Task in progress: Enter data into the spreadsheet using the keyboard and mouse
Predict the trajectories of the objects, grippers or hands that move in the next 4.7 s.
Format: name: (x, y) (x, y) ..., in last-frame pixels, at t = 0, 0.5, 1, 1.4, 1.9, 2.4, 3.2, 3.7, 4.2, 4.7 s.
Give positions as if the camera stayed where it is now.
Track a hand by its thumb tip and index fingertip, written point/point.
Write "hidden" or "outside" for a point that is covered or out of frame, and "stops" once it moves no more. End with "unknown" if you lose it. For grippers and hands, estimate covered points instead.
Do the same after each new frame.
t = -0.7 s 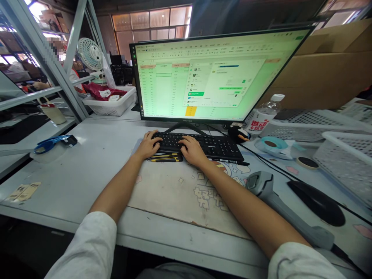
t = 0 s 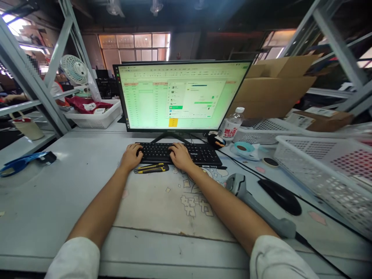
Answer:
black wired computer mouse: (281, 196) (281, 196) (281, 196) (278, 189) (273, 191) stops
right hand: (171, 152)/(168, 150) (181, 160)/(175, 155) (197, 159)/(190, 153) (271, 185)/(268, 175) (270, 191)/(265, 182) (272, 193)/(266, 183) (270, 191)/(266, 182) stops

